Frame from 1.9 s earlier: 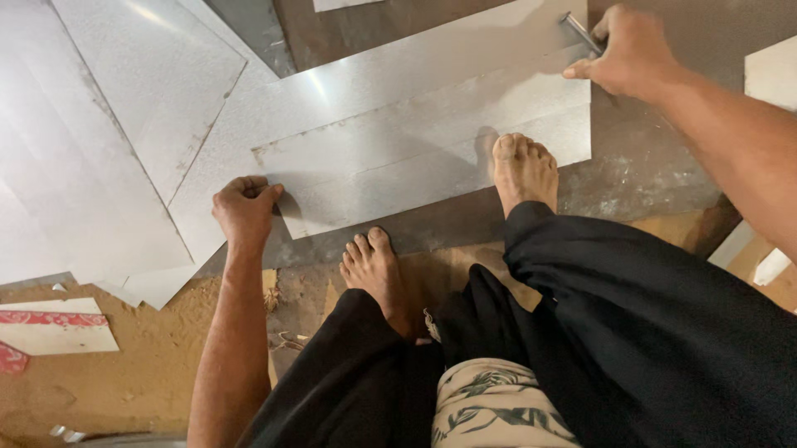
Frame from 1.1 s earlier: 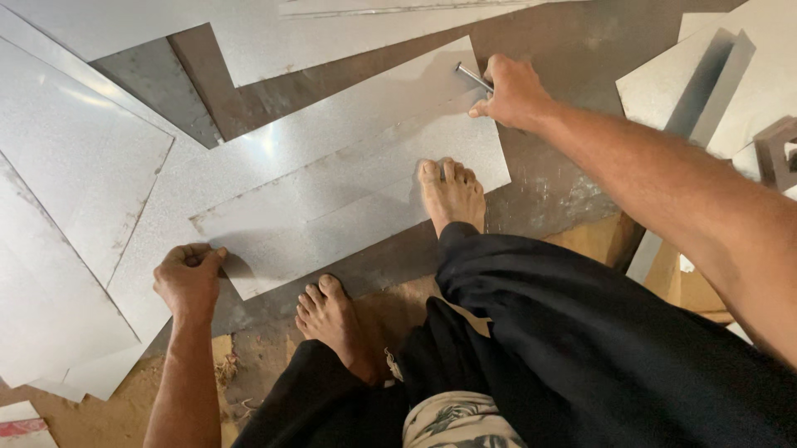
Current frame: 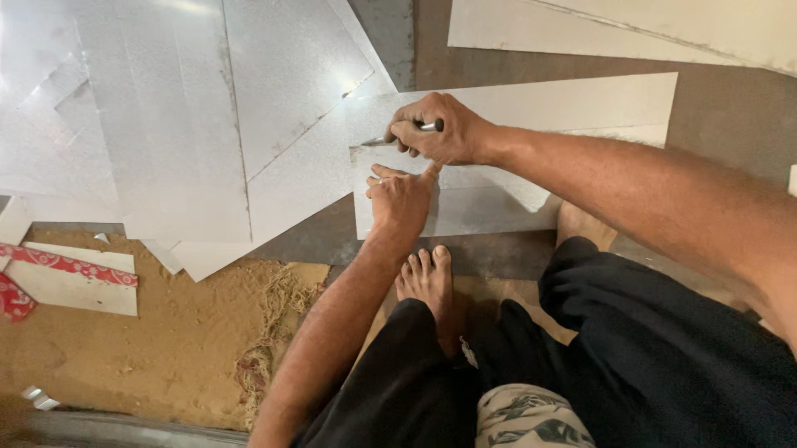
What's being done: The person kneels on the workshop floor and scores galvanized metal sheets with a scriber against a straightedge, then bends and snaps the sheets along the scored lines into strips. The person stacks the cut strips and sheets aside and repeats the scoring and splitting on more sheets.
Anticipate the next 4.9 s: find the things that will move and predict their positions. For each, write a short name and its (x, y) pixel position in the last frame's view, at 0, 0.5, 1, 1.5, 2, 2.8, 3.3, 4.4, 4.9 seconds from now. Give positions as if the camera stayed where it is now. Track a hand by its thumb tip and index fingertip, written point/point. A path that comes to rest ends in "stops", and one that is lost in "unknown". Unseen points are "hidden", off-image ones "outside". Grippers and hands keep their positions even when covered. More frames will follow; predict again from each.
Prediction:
metal scriber: (398, 134) (767, 148) (715, 176) (659, 144) (437, 95) (474, 127) (691, 143) (760, 145) (785, 210)
narrow metal straightedge strip: (511, 149) (485, 160) (495, 164) (506, 164) (499, 164) (499, 164) (488, 156) (654, 9) outside
rectangular galvanized sheet: (511, 124) (511, 124) (511, 124) (511, 124) (511, 124) (511, 124) (511, 124) (417, 134) (221, 79)
left hand: (414, 177)/(433, 151) (395, 186)/(429, 152) (347, 206)/(325, 178) (359, 200)/(358, 159) (392, 191)/(420, 159) (392, 206)/(422, 163) (389, 201)/(420, 161) (306, 184)/(292, 172) (409, 232)/(398, 216)
right hand: (391, 131)/(391, 144) (777, 137)/(748, 145) (622, 183)/(633, 143) (638, 153)/(665, 154) (431, 73)/(422, 111) (476, 125)/(462, 131) (704, 145)/(677, 152) (712, 161)/(772, 99) outside

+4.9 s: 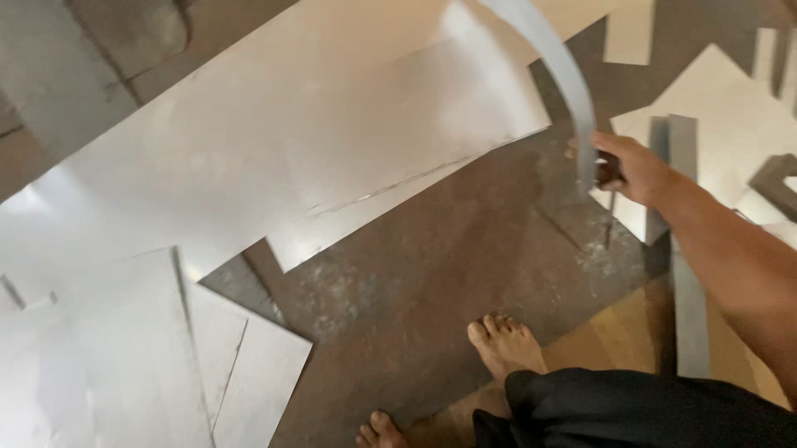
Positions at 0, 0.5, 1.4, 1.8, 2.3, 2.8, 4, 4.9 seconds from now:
metal scriber: (611, 205) (545, 142) (530, 269) (496, 254) (509, 248) (541, 264) (417, 303) (357, 370)
narrow metal straightedge strip: (554, 56) (499, 43) (420, 184) (386, 345) (388, 340) (389, 336) (414, 361) (420, 358)
rectangular galvanized sheet: (411, 122) (414, 135) (346, 293) (349, 298) (348, 313) (371, 319) stops
left hand: (370, 394)/(354, 385) (305, 208)/(286, 213) (240, 411)/(223, 404) (277, 419)/(265, 410) (284, 436)/(283, 427) (304, 436)/(280, 423) outside/(325, 414) (362, 426)/(353, 385)
right hand: (595, 138)/(574, 147) (510, 131)/(538, 125) (506, 284)/(503, 234) (472, 308)/(430, 272) (486, 262)/(499, 235) (498, 288)/(487, 253) (387, 319)/(402, 316) (353, 371)/(356, 377)

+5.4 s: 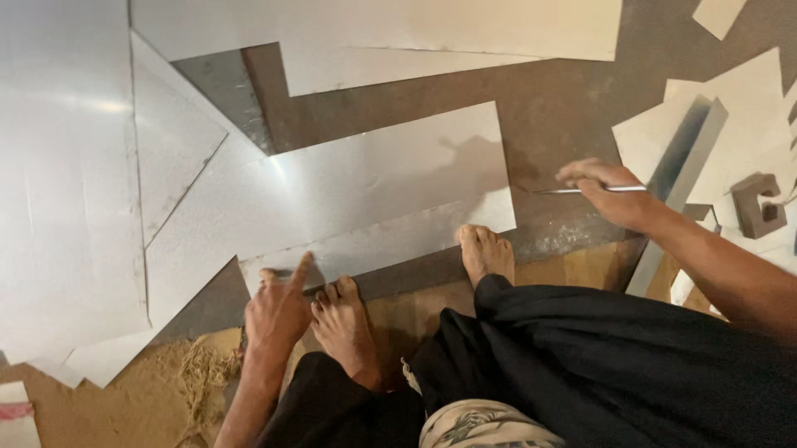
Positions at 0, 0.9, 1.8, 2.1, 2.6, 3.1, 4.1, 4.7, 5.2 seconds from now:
metal scriber: (592, 189) (504, 197) (521, 139) (518, 142) (506, 130) (498, 131) (503, 133) (314, 135) (293, 188)
narrow metal straightedge strip: (380, 245) (390, 253) (384, 200) (382, 200) (364, 208) (359, 211) (371, 197) (369, 190) (373, 199)
left hand: (288, 289)/(297, 256) (255, 305)/(233, 302) (244, 267)/(231, 261) (244, 268)/(231, 264) (241, 273)/(232, 268) (239, 273)/(230, 270) (317, 237)/(340, 203) (326, 233)/(338, 190) (332, 236)/(338, 203)
right hand: (585, 181)/(565, 177) (499, 221)/(505, 195) (499, 140)/(509, 133) (494, 146)/(503, 139) (494, 143)/(505, 131) (491, 144)/(502, 132) (492, 147)/(509, 136) (305, 133)/(302, 141) (288, 186)/(290, 196)

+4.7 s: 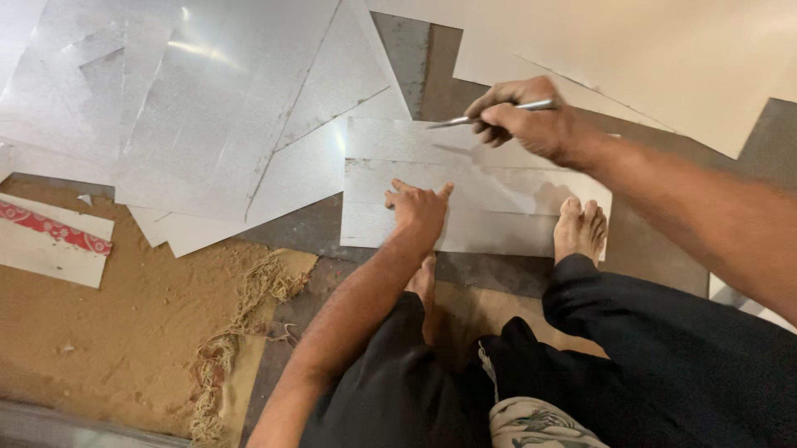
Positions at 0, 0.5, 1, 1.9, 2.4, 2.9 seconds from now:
metal scriber: (492, 115) (433, 155) (712, 200) (692, 196) (764, 132) (655, 273)
narrow metal straightedge strip: (479, 187) (475, 198) (459, 195) (443, 180) (232, 73) (124, 14)
rectangular galvanized sheet: (479, 168) (479, 168) (479, 168) (460, 193) (236, 74) (208, 89)
rectangular galvanized sheet: (660, 62) (660, 62) (660, 62) (644, 75) outside (501, 183)
left hand: (425, 209)/(451, 177) (426, 215)/(441, 189) (407, 206)/(412, 176) (353, 155)/(334, 164) (411, 275)/(409, 258) (247, 238)/(247, 223)
right hand: (490, 109)/(475, 116) (432, 151)/(424, 161) (708, 189)/(693, 172) (730, 143)/(725, 150) (782, 72)/(779, 87) (609, 229)/(613, 229)

